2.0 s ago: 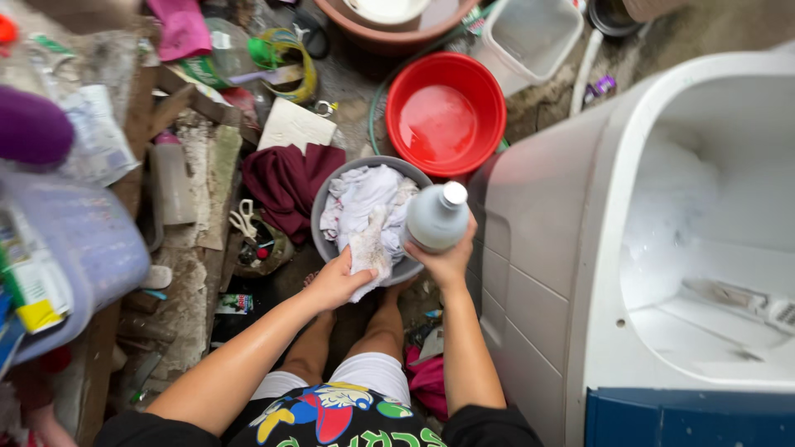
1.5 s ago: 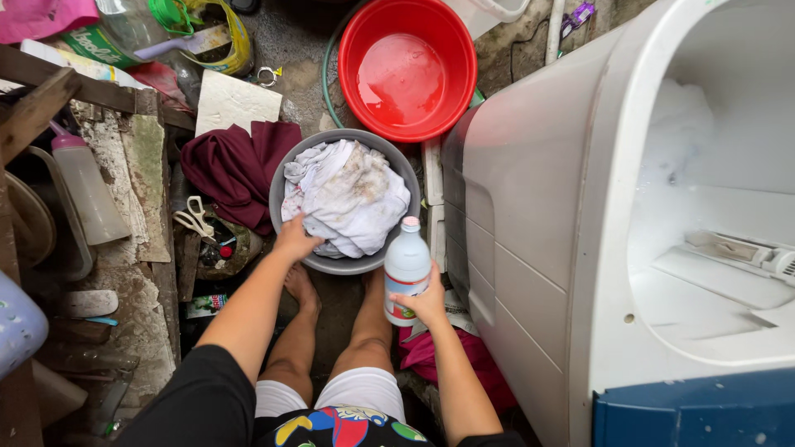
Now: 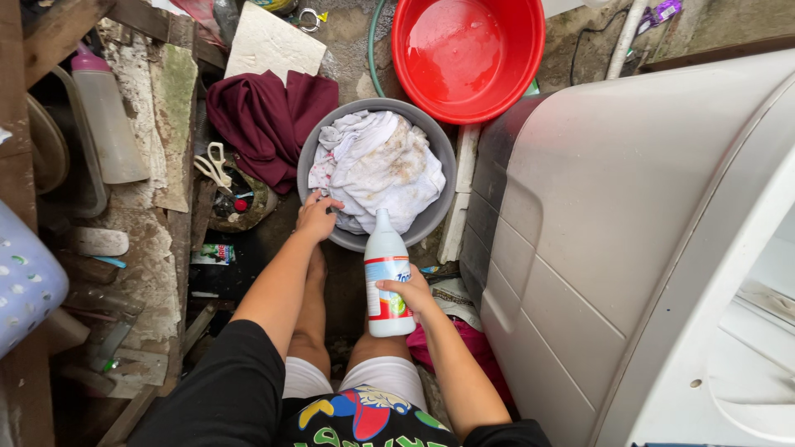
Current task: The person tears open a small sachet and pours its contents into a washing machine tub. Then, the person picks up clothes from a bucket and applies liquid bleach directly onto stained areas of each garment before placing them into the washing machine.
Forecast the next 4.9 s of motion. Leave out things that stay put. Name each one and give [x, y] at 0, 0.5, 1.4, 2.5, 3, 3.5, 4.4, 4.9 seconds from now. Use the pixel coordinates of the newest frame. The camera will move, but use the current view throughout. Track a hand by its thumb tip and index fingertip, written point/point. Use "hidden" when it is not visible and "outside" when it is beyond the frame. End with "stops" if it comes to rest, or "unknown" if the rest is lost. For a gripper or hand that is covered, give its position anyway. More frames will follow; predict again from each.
white Zonrox bleach bottle: [388, 278] [393, 272] [394, 257] [398, 257] [408, 247] [409, 246] [395, 270] [389, 266]
left hand: [333, 217]/[343, 206] [323, 225]/[337, 213] [322, 231]/[333, 212] [313, 248]/[324, 232] [315, 245]/[322, 225] [317, 243]/[322, 223] [391, 251]/[397, 262] [382, 246]/[380, 256]
right hand: [379, 284]/[384, 269] [381, 282]/[400, 258] [382, 268]/[408, 247] [385, 270]/[415, 243] [394, 258]/[423, 235] [395, 257]/[423, 235] [385, 275]/[403, 262] [381, 271]/[396, 258]

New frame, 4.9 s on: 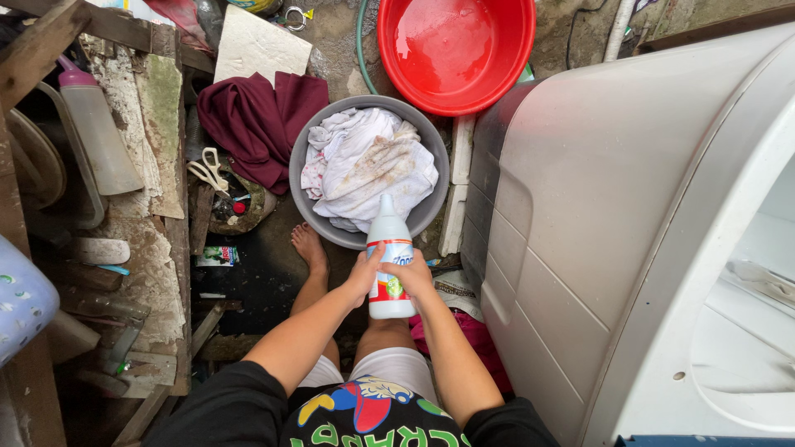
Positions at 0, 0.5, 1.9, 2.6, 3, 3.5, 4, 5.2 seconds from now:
white Zonrox bleach bottle: [390, 261] [395, 266] [397, 240] [410, 235] [412, 236] [413, 234] [411, 237] [394, 280]
left hand: [381, 241]/[381, 251] [386, 245]/[386, 259] [385, 222]/[386, 229] [400, 217]/[397, 227] [402, 216]/[400, 228] [404, 213]/[400, 226] [402, 216]/[398, 228] [384, 259]/[384, 269]
right hand: [381, 266]/[397, 252] [387, 270]/[390, 261] [390, 246]/[406, 232] [402, 240]/[406, 228] [405, 239]/[409, 229] [405, 236]/[410, 227] [404, 240]/[408, 231] [387, 285]/[390, 275]

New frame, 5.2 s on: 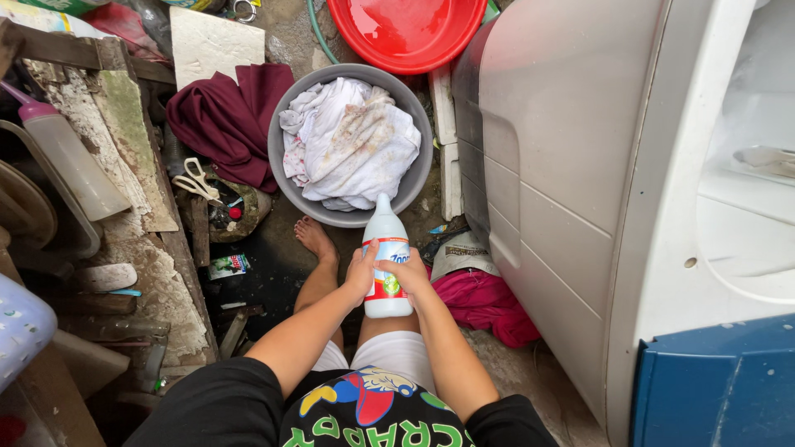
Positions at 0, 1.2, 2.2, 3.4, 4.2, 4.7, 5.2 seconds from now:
white Zonrox bleach bottle: [386, 260] [399, 257] [414, 244] [402, 187] [409, 183] [410, 184] [388, 216]
left hand: [373, 241]/[377, 252] [387, 236]/[389, 250] [404, 222]/[401, 235] [396, 161]/[381, 181] [400, 156]/[401, 177] [399, 158]/[404, 178] [366, 199]/[379, 204]
right hand: [378, 264]/[381, 255] [391, 260]/[397, 250] [405, 246]/[408, 238] [396, 180]/[396, 179] [401, 175]/[405, 176] [401, 177]/[405, 177] [376, 218]/[395, 207]

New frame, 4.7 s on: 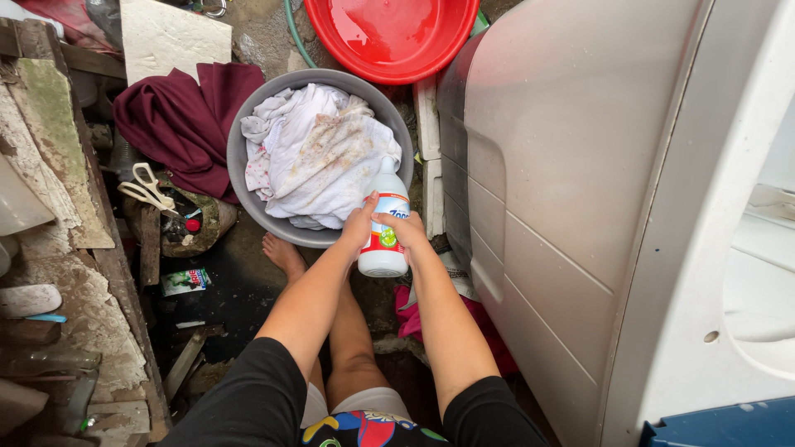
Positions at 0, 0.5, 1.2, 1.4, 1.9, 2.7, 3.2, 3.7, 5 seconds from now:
white Zonrox bleach bottle: [385, 221] [360, 258] [316, 302] [312, 299] [362, 311] [390, 322] [384, 317] [382, 324] [396, 327]
stained white garment: [327, 155] [327, 155] [327, 155] [327, 155] [333, 173] [341, 184] [334, 162] [319, 166] [337, 173]
left hand: [373, 192]/[379, 212] [335, 239]/[351, 242] [284, 291]/[312, 284] [280, 288]/[310, 282] [292, 238]/[268, 218] [304, 167]/[298, 154] [314, 224]/[296, 216] [256, 236]/[270, 222] [319, 248]/[258, 215]
right hand: [375, 216]/[380, 214] [346, 263]/[369, 248] [294, 322]/[331, 288] [291, 321]/[331, 284] [356, 321]/[368, 294] [387, 333]/[396, 306] [380, 330]/[390, 298] [379, 340]/[389, 306] [389, 336]/[401, 311]

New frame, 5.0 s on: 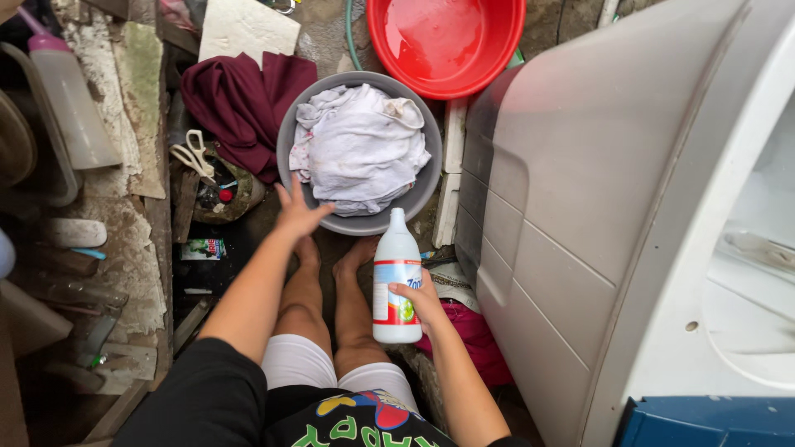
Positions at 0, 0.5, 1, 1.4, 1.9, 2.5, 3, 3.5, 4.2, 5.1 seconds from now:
white Zonrox bleach bottle: [397, 281] [344, 262] [330, 240] [329, 239] [327, 237] [333, 226] [339, 220] [346, 200] [350, 192] [389, 202]
left hand: [338, 203]/[289, 164] [319, 226]/[355, 241] [297, 209]/[341, 218] [295, 210]/[340, 216] [293, 209]/[340, 215] [299, 197]/[346, 207] [305, 187]/[351, 200] [312, 168]/[358, 181] [317, 161]/[366, 173] [359, 165]/[400, 185]
right hand: [392, 286]/[403, 269] [320, 273]/[363, 252] [306, 254]/[346, 228] [308, 253]/[346, 226] [305, 252]/[343, 225] [310, 242]/[350, 215] [315, 235]/[358, 209] [322, 214]/[367, 192] [325, 204]/[369, 180] [368, 211]/[410, 197]

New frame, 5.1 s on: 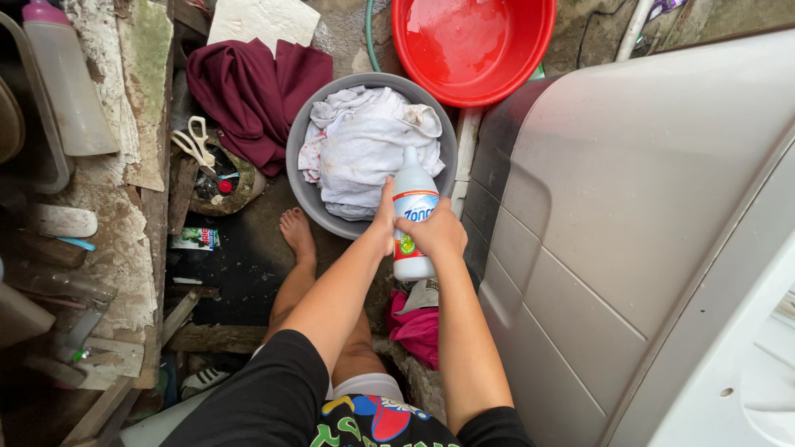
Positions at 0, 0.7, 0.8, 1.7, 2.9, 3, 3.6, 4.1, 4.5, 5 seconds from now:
white Zonrox bleach bottle: [415, 216] [419, 211] [419, 211] [421, 207] [386, 245] [382, 245] [377, 244] [393, 264] [397, 271] [403, 271]
left hand: [386, 177]/[425, 198] [391, 172]/[427, 191] [390, 172]/[428, 192] [392, 169]/[427, 189] [351, 214]/[387, 226] [347, 214]/[384, 227] [343, 212]/[386, 226] [363, 229]/[392, 240] [368, 237]/[398, 250] [375, 236]/[405, 252]
right hand: [396, 225]/[437, 212] [400, 221]/[442, 205] [400, 221]/[441, 205] [401, 219]/[443, 202] [372, 259]/[409, 233] [368, 260]/[404, 235] [362, 259]/[401, 229] [376, 277]/[414, 251] [378, 283]/[417, 259] [384, 281]/[423, 262]

